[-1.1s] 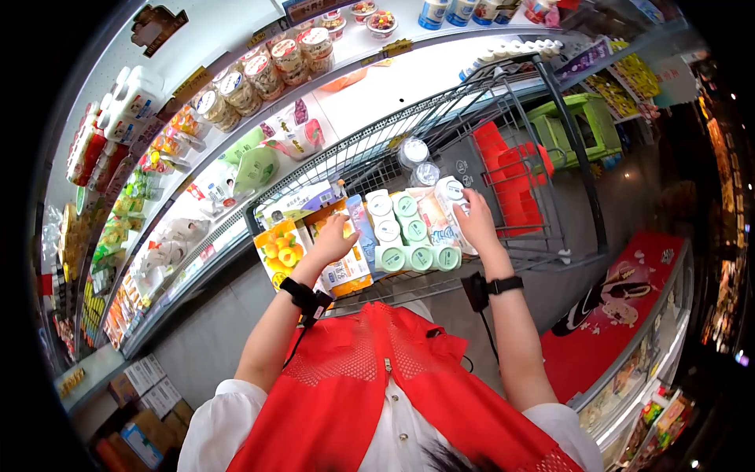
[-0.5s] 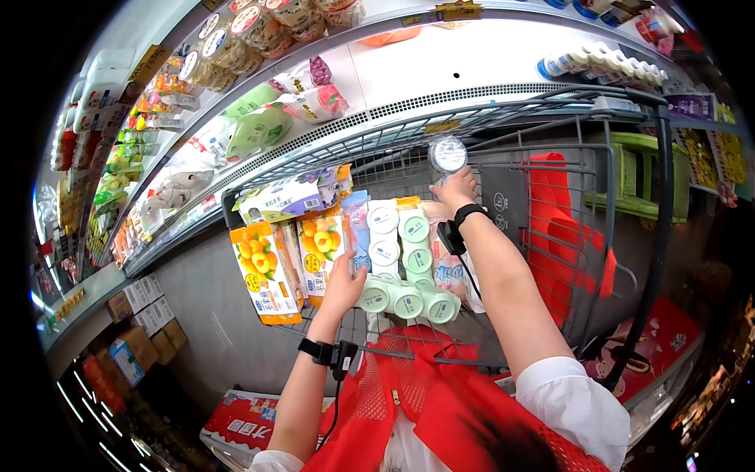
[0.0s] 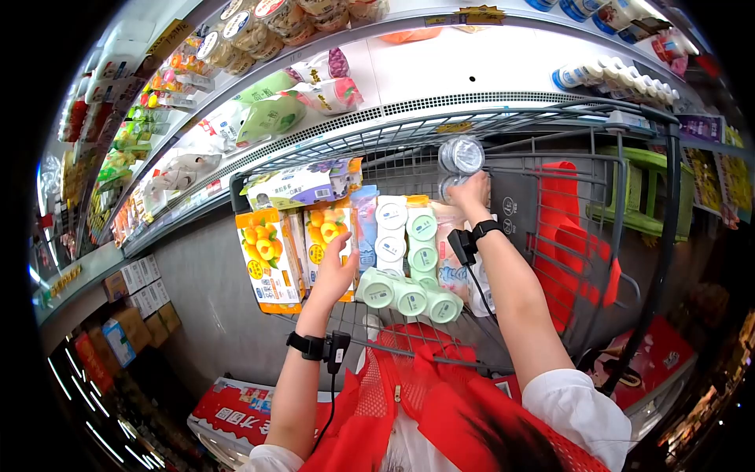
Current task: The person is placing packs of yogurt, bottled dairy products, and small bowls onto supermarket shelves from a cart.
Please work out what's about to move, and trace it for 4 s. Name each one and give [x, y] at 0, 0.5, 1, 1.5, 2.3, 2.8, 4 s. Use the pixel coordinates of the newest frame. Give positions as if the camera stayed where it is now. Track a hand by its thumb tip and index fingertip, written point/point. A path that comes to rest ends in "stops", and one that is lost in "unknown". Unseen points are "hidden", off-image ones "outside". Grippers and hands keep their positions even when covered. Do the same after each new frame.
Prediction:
plastic-wrapped pack of yogurt bowls: [460, 166] [381, 193] [257, 362] [176, 408] [146, 352] [110, 320] [111, 52]
left hand: [356, 248]/[348, 231] [329, 265]/[316, 240] [210, 363]/[231, 326] [162, 422]/[167, 401] [130, 360]/[136, 335] [97, 321]/[104, 306] unknown
right hand: [452, 185]/[477, 171] [416, 212]/[403, 174] [288, 389]/[275, 336] [185, 426]/[182, 400] [141, 365]/[145, 328] [96, 310]/[99, 279] unknown

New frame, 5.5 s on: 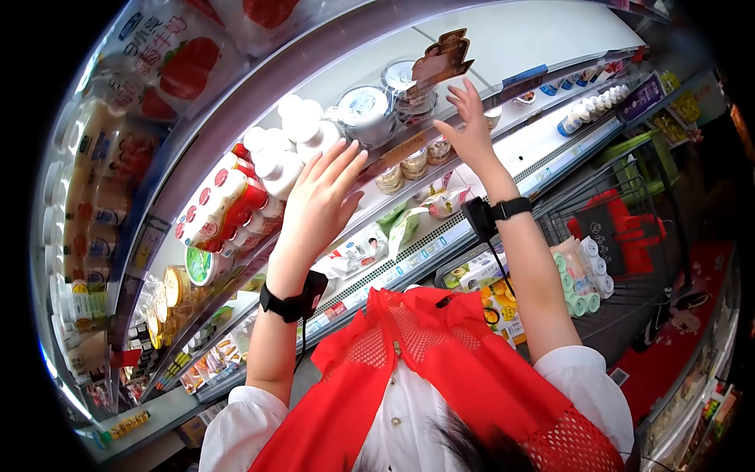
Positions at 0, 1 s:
left hand: [353, 198]/[362, 158] [352, 373]/[358, 360]
right hand: [445, 126]/[469, 89] [515, 393]/[540, 385]

